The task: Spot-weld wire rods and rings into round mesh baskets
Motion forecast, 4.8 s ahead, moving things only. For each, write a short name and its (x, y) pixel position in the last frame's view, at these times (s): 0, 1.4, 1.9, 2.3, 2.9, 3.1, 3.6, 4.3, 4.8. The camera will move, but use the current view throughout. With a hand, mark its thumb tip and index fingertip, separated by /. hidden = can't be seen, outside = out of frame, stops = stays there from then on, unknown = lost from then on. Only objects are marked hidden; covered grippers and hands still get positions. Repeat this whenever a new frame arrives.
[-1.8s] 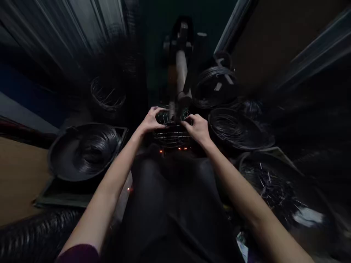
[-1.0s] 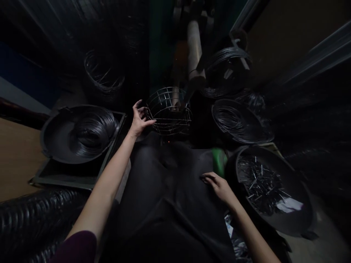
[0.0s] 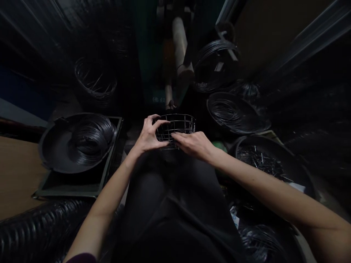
round wire mesh basket: (174, 131) (170, 120) (170, 115) (173, 113) (165, 104) (161, 104) (159, 103) (170, 131) (177, 135)
short metal rod: (171, 131) (176, 114) hidden hidden hidden hidden hidden hidden hidden
short metal rod: hidden hidden hidden hidden hidden hidden hidden (245, 152) (182, 140)
left hand: (168, 143)/(168, 123) (168, 120)/(166, 103) (168, 112)/(165, 96) (167, 110)/(164, 94) (151, 133)/(145, 99) (149, 131)/(142, 99) (148, 129)/(139, 100) (163, 142)/(147, 113) (171, 145)/(174, 129)
right hand: (177, 142)/(172, 136) (181, 115)/(180, 115) (180, 107)/(182, 106) (189, 110)/(190, 107) (253, 157)/(251, 156) (237, 154)/(239, 156) (251, 156)/(250, 154) (239, 155)/(235, 153) (184, 142)/(182, 140)

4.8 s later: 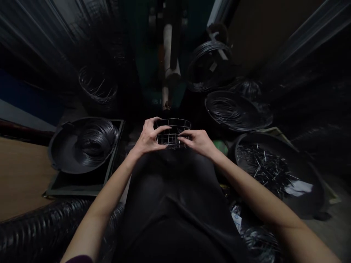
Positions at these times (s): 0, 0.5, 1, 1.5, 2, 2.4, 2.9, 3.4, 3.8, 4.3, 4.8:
round wire mesh basket: (172, 134) (170, 126) (169, 121) (169, 122) (166, 115) (164, 110) (158, 122) (170, 126) (171, 124) (170, 120) (168, 119)
short metal rod: (177, 138) (168, 122) (168, 118) (172, 116) hidden hidden hidden hidden hidden hidden hidden
short metal rod: hidden hidden hidden hidden hidden hidden (182, 139) (169, 126) (169, 123) (168, 116) (172, 113)
left hand: (167, 143)/(169, 127) (164, 136)/(163, 118) (165, 130)/(163, 112) (165, 125)/(163, 108) (163, 114)/(160, 98) (154, 124)/(143, 99) (155, 133)/(142, 109) (165, 135)/(164, 118) (166, 133)/(165, 116) (165, 127)/(164, 109) (165, 121)/(162, 105)
right hand: (179, 139)/(177, 138) (174, 131)/(169, 127) (173, 125)/(169, 122) (177, 121)/(175, 117) (177, 109)/(176, 107) (202, 125)/(194, 130) (183, 145)/(180, 139) (174, 135)/(170, 132) (175, 130)/(171, 128) (173, 124)/(170, 121) (175, 117)/(174, 116)

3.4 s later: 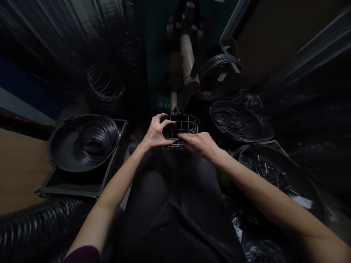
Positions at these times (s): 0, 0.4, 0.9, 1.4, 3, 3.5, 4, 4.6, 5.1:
round wire mesh basket: (179, 131) (181, 130) (180, 126) (177, 124) (171, 109) (171, 109) (171, 108) (180, 135) (181, 135)
short metal rod: (178, 132) (179, 129) (178, 122) (181, 119) hidden hidden hidden hidden hidden
short metal rod: hidden hidden hidden hidden hidden hidden hidden (205, 166) (180, 140)
left hand: (173, 140)/(174, 124) (174, 138)/(175, 121) (174, 132)/(174, 115) (174, 126)/(172, 110) (158, 129)/(149, 101) unknown
right hand: (183, 141)/(178, 137) (184, 137)/(179, 134) (182, 130)/(179, 127) (185, 124)/(183, 122) (254, 157)/(254, 156) (250, 167)/(251, 168) (245, 173)/(250, 177) (208, 165)/(209, 163) (181, 144)/(178, 138)

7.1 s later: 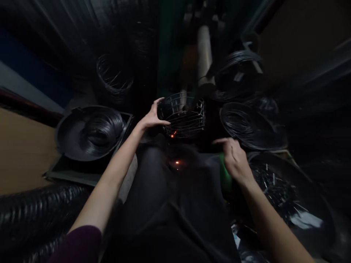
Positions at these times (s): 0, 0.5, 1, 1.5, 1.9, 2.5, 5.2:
round wire mesh basket: (181, 116) (178, 130) (184, 132) (185, 127) (184, 126) (181, 119) hidden
short metal rod: hidden (195, 149) (183, 131) (184, 123) (187, 120) hidden hidden
left hand: (172, 124)/(165, 97) (168, 139)/(171, 120) (178, 140)/(181, 124) (179, 133)/(183, 116) (180, 130)/(182, 114) (181, 119)/(180, 101) (128, 183)/(128, 173)
right hand: (219, 141)/(209, 145) (196, 155)/(193, 148) (190, 142)/(183, 132) (193, 134)/(184, 126) (192, 130)/(187, 124) (195, 116)/(194, 115) unknown

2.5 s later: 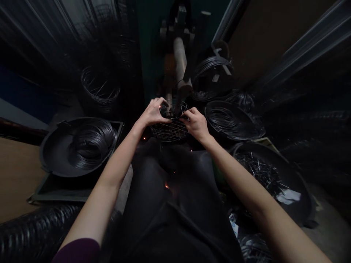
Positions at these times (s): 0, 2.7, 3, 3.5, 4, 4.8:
round wire mesh basket: (170, 122) hidden (176, 180) (174, 168) (177, 172) (178, 169)
wire ring with crossbars: hidden hidden hidden hidden (218, 87) (180, 166)
left hand: (170, 122)/(167, 106) (125, 191)/(125, 181) (164, 166)/(162, 159) (163, 150)/(162, 147) (159, 145)/(159, 138) (157, 156)/(157, 148)

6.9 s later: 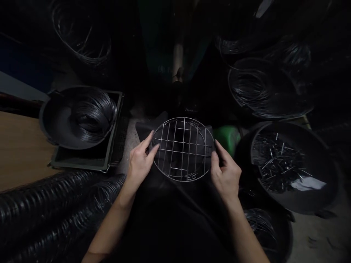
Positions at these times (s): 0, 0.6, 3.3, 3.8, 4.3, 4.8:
thin wire ring: hidden hidden (286, 85) (179, 147) (182, 147) (183, 147)
left hand: (158, 144)/(154, 130) (160, 152)/(154, 136) unknown
right hand: (214, 153)/(214, 139) (197, 172)/(219, 152) (299, 95)/(288, 88) (193, 190)/(188, 186) (210, 160)/(209, 150) (203, 161)/(206, 150)

